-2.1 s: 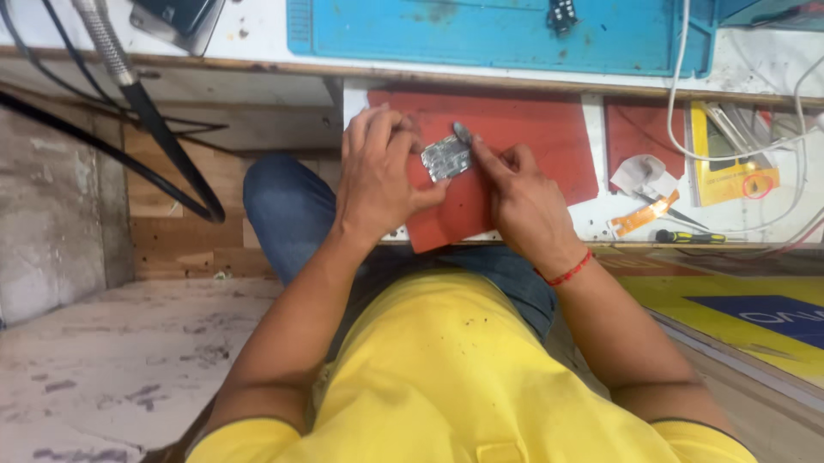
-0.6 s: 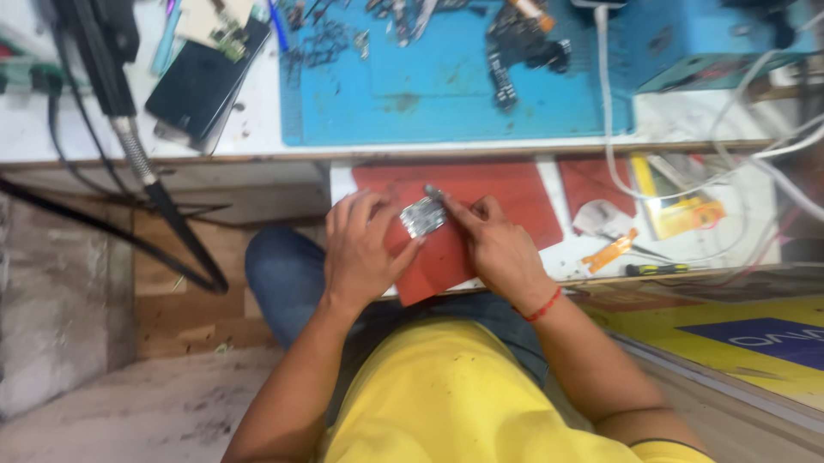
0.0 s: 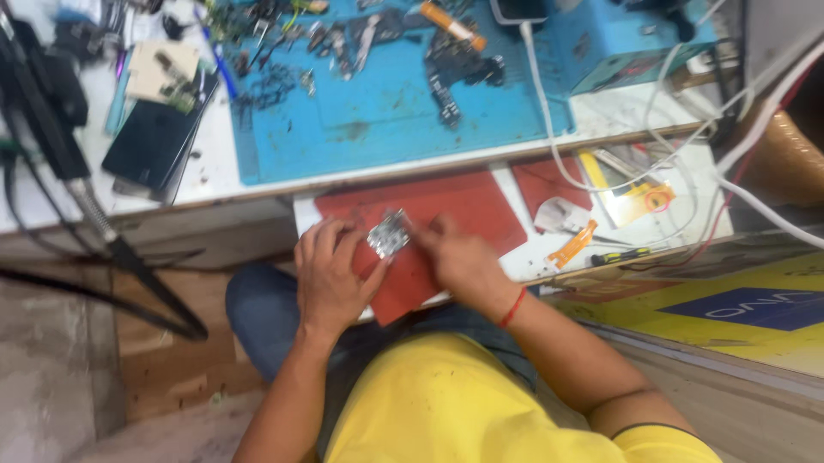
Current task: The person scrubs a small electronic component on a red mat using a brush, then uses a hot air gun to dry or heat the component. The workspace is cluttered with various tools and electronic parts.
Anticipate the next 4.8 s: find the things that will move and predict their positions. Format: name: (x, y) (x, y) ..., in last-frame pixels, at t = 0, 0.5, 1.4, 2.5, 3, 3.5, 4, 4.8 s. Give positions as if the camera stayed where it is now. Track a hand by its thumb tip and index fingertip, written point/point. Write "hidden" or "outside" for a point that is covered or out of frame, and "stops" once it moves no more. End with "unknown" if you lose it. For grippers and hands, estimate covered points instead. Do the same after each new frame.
purple and teal toothbrush: (406, 225) (406, 220) (388, 247) (398, 235) (401, 238) (384, 241) (392, 237) (403, 244)
right hand: (436, 252)/(403, 216) (439, 255)/(407, 216) (433, 273)/(395, 238) (432, 265)/(393, 232) (430, 265)/(394, 236) (430, 263)/(388, 236) (429, 261)/(397, 236) (432, 262)/(395, 233)

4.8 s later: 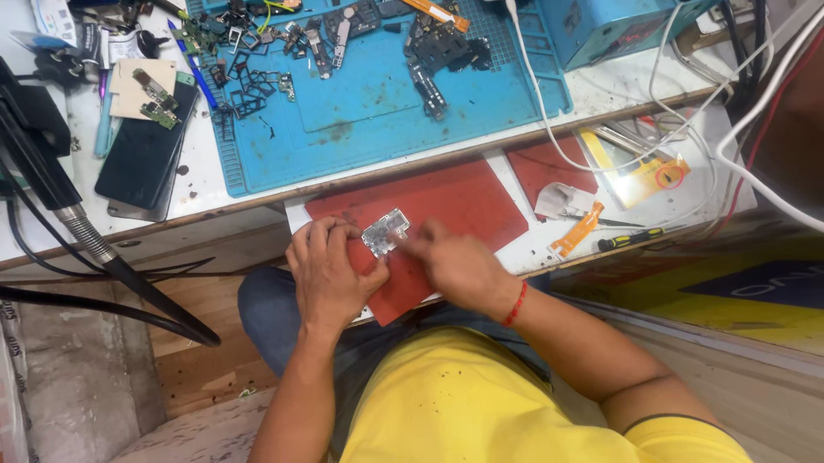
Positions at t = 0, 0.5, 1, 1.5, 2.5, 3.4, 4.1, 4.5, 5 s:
purple and teal toothbrush: (400, 240) (394, 236) (384, 234) (394, 217) (376, 238) (384, 203) (389, 216) (384, 246) (386, 250)
left hand: (381, 263)/(356, 235) (382, 261)/(356, 235) (379, 254)/(355, 227) (379, 250)/(355, 222) (377, 252)/(351, 219) (375, 257)/(349, 227) (377, 263)/(352, 237) (382, 265)/(359, 235) (380, 266)/(360, 235)
right hand: (430, 258)/(392, 230) (430, 262)/(391, 227) (431, 256)/(388, 229) (433, 246)/(395, 217) (422, 262)/(378, 231) (433, 239)/(395, 206) (430, 249)/(397, 219) (427, 262)/(384, 233) (421, 297)/(385, 241)

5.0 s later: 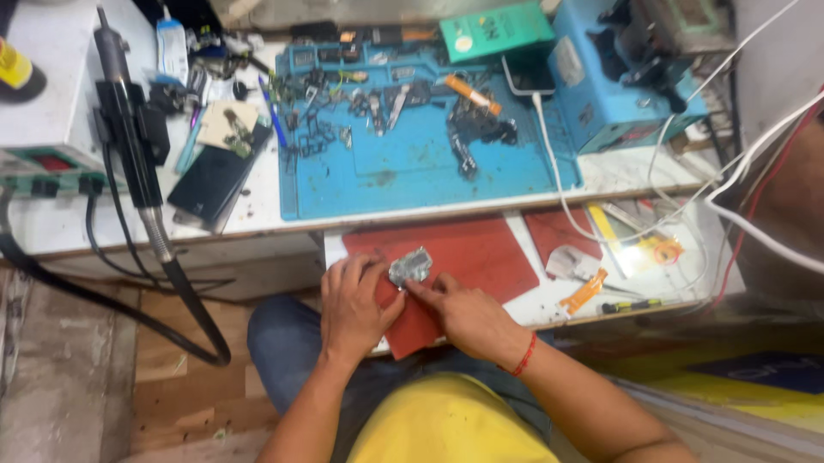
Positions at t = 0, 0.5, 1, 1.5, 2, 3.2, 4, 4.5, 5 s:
purple and teal toothbrush: (406, 282) (400, 281) (454, 240) (492, 228) hidden (505, 246) stops
black hot air gun with hose: (129, 135) (129, 135) (129, 135) (123, 174) (365, 275) (314, 315) (329, 293) (340, 301) (325, 303)
left hand: (400, 295)/(385, 264) (397, 293)/(382, 261) (338, 273)/(298, 243) (143, 178)/(143, 178) (332, 290)/(321, 254) (353, 280)/(349, 267) (388, 276)/(375, 266) (387, 276)/(378, 264) (368, 282)/(361, 268)
right hand: (434, 329)/(406, 274) (430, 327)/(402, 272) (468, 251)/(459, 221) (499, 254)/(497, 231) (545, 204)/(504, 189) (435, 262)/(424, 239) (429, 269)/(416, 250) stops

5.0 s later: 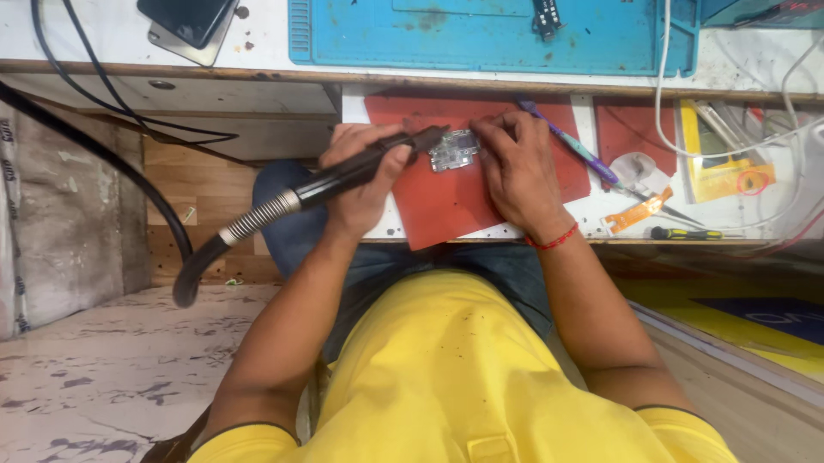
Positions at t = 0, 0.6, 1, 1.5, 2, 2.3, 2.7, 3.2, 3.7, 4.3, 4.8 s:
black hot air gun with hose: (357, 170) (369, 176) (367, 171) (365, 172) (352, 171) (373, 180) (345, 176) (344, 180) (349, 181) (349, 183) (333, 160)
left hand: (407, 156)/(400, 137) (414, 158)/(404, 136) (416, 165)/(409, 143) (413, 166)/(407, 143) (401, 155)/(392, 136) (417, 169)/(407, 144) (402, 159)/(392, 134) (400, 160)/(392, 140) (402, 163)/(390, 137) (410, 160)/(401, 139) (379, 142)/(374, 119)
right hand: (481, 152)/(473, 125) (487, 151)/(483, 118) (487, 153)/(483, 119) (487, 156)/(482, 122) (486, 155)/(482, 123) (486, 152)/(482, 122) (476, 159)/(473, 129) (468, 155)/(465, 125) (474, 149)/(469, 120) (472, 174)/(503, 192) (469, 283)/(471, 271)

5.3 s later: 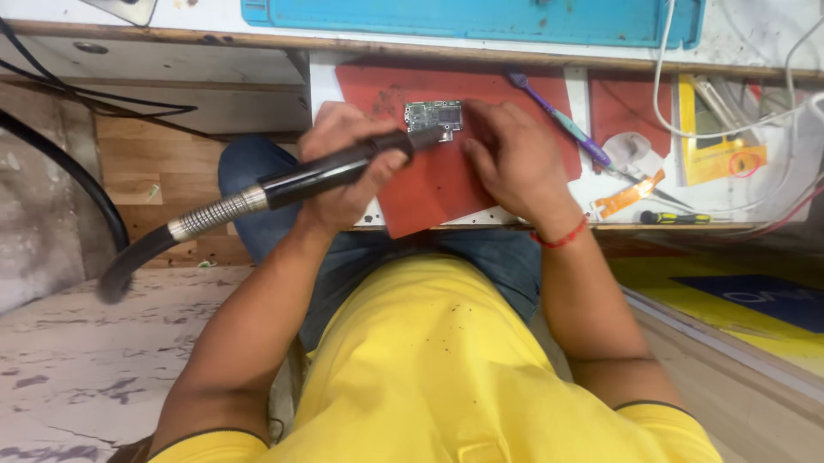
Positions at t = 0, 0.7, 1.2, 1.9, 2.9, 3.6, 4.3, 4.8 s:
black hot air gun with hose: (340, 168) (330, 164) (325, 155) (323, 154) (331, 155) (306, 164) (306, 165) (320, 167)
left hand: (397, 144)/(383, 114) (389, 140)/(373, 117) (386, 134)/(371, 112) (391, 137)/(378, 114) (393, 142)/(379, 120) (373, 140)/(362, 118) (369, 136)/(351, 113) (392, 148)/(374, 118)
right hand: (467, 139)/(469, 100) (460, 134)/(455, 95) (461, 132)/(454, 95) (458, 136)/(455, 97) (460, 137)/(452, 101) (449, 131)/(429, 102) (447, 130)/(429, 98) (452, 126)/(440, 90)

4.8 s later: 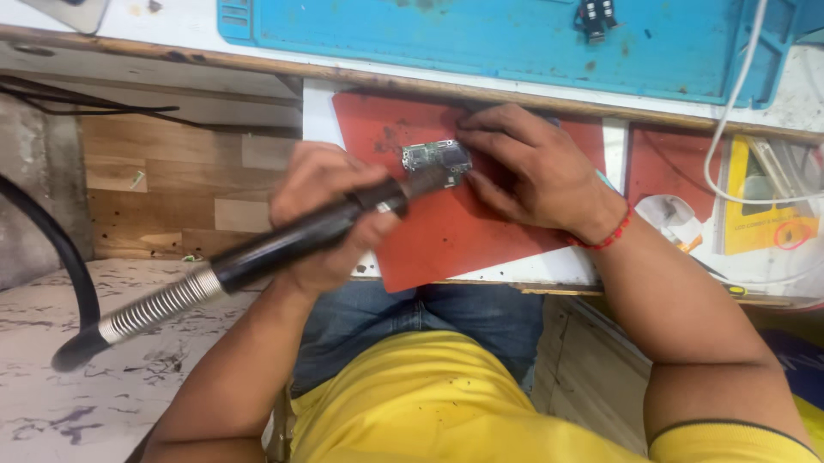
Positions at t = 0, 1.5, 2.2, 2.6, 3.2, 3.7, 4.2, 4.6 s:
black hot air gun with hose: (309, 234) (304, 221) (309, 236) (280, 212) (315, 243) (303, 245) stops
left hand: (399, 217)/(381, 173) (389, 202)/(376, 171) (397, 217)/(388, 188) (368, 194)/(359, 166) (387, 220)/(377, 184) (379, 228)/(376, 188) (384, 226)/(376, 189) (375, 224)/(371, 183)
right hand: (475, 176)/(464, 136) (476, 171)/(461, 135) (480, 185)/(457, 142) (482, 183)/(465, 140) (486, 186)/(465, 150) stops

